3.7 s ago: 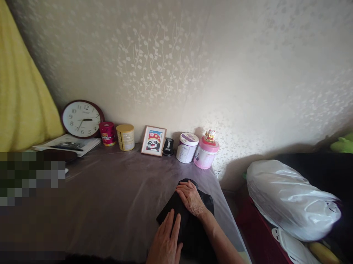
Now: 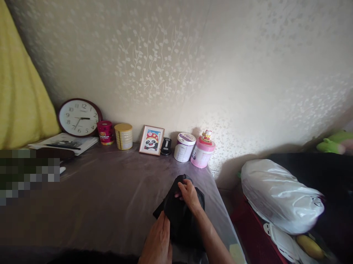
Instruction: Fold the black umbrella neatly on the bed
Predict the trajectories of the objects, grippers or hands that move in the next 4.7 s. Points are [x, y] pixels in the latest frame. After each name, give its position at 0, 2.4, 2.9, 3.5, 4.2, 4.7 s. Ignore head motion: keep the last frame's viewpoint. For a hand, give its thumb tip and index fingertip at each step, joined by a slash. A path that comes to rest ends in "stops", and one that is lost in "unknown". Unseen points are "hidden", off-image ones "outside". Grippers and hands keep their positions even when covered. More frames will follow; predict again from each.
left hand: [165, 242]/[171, 212] [163, 242]/[171, 207] [163, 243]/[170, 207] [162, 241]/[170, 207] [164, 240]/[169, 204] [163, 237]/[167, 205]

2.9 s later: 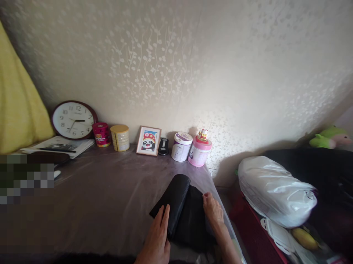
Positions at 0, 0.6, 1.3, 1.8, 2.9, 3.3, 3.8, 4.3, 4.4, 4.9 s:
black folding umbrella: [182, 211] [180, 211] [181, 210] [181, 209] [177, 207] [175, 209] stops
left hand: [161, 242]/[168, 207] [161, 240]/[168, 206] [162, 239]/[166, 204] [160, 236]/[165, 204] [160, 243]/[167, 207] [160, 241]/[166, 211] [170, 227]/[172, 210] [167, 234]/[171, 206] stops
right hand: [205, 195]/[204, 196] [197, 208]/[194, 198] [205, 200]/[201, 201] [201, 189]/[204, 199] [186, 177]/[184, 181] [176, 179]/[176, 180] [169, 191]/[164, 192] [172, 187]/[166, 188] [172, 183]/[167, 185] [176, 185]/[171, 182]

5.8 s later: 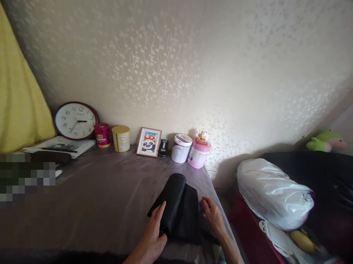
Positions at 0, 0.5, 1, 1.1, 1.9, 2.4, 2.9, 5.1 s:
left hand: [159, 235]/[165, 202] [159, 235]/[163, 201] [159, 238]/[165, 203] [158, 238]/[165, 204] [160, 244]/[165, 211] [165, 227]/[166, 210] [160, 241]/[166, 208] [163, 226]/[160, 214]
right hand: [204, 200]/[200, 199] [198, 194]/[197, 199] [198, 193]/[199, 204] [198, 192]/[198, 202] [175, 179]/[175, 179] [168, 185]/[166, 189] [166, 190]/[161, 191] [178, 233]/[175, 221]

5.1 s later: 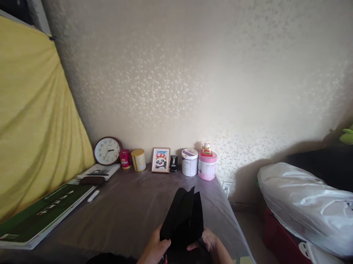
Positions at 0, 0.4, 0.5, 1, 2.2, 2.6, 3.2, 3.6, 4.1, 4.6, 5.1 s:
black folding umbrella: [184, 220] [189, 222] [190, 223] [189, 224] [187, 222] [188, 225] [189, 225] [190, 227] [188, 224] [184, 224] [181, 224]
left hand: [173, 237]/[171, 227] [172, 253]/[171, 222] [172, 253]/[170, 223] [171, 255]/[171, 224] [177, 251]/[180, 221] [178, 254]/[179, 222] [177, 250]/[176, 220] [177, 254]/[174, 220] [171, 259]/[171, 222] [172, 261]/[171, 223] [171, 250]/[168, 228]
right hand: [186, 243]/[184, 232] [203, 223]/[198, 218] [208, 214]/[204, 213] [198, 207]/[198, 209] [174, 208]/[171, 212] [175, 204]/[173, 212] [199, 194]/[198, 193] [207, 214]/[207, 217] [199, 213]/[200, 213] [179, 202]/[181, 198] [172, 205]/[171, 210]

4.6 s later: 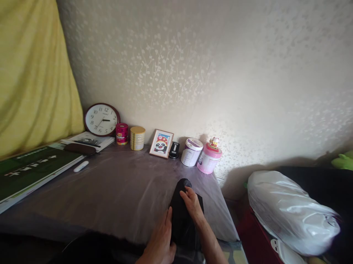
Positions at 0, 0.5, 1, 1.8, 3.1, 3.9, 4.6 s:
left hand: [168, 247]/[169, 210] [169, 237]/[166, 214] [174, 233]/[177, 214] [171, 234]/[176, 207] [167, 243]/[171, 206] [167, 243]/[168, 212] [168, 241]/[174, 208]
right hand: [181, 191]/[182, 187] [175, 193]/[172, 197] [171, 198]/[167, 203] [179, 182]/[174, 184] [196, 202]/[195, 203] [174, 194]/[172, 193] [173, 196]/[169, 197]

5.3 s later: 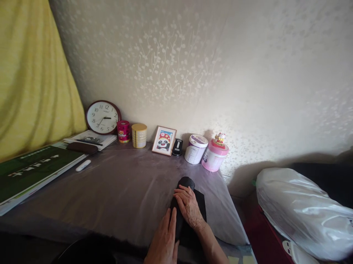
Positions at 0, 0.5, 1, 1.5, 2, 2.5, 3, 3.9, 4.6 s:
black folding umbrella: [186, 216] [186, 213] [188, 212] [187, 210] [183, 210] [180, 211] [180, 210] [180, 213] [182, 211]
left hand: [172, 242]/[175, 211] [173, 241]/[175, 209] [172, 240]/[174, 210] [173, 242]/[173, 209] [171, 238]/[168, 206] [170, 235]/[166, 210] [170, 236]/[167, 201] [169, 233]/[165, 209] [169, 234]/[167, 208]
right hand: [178, 197]/[172, 196] [189, 181]/[186, 177] [204, 203]/[203, 201] [199, 202]/[200, 200] [185, 190]/[185, 186] [175, 190]/[174, 188] [172, 194]/[170, 198] [173, 190]/[168, 192] [196, 186]/[196, 182]

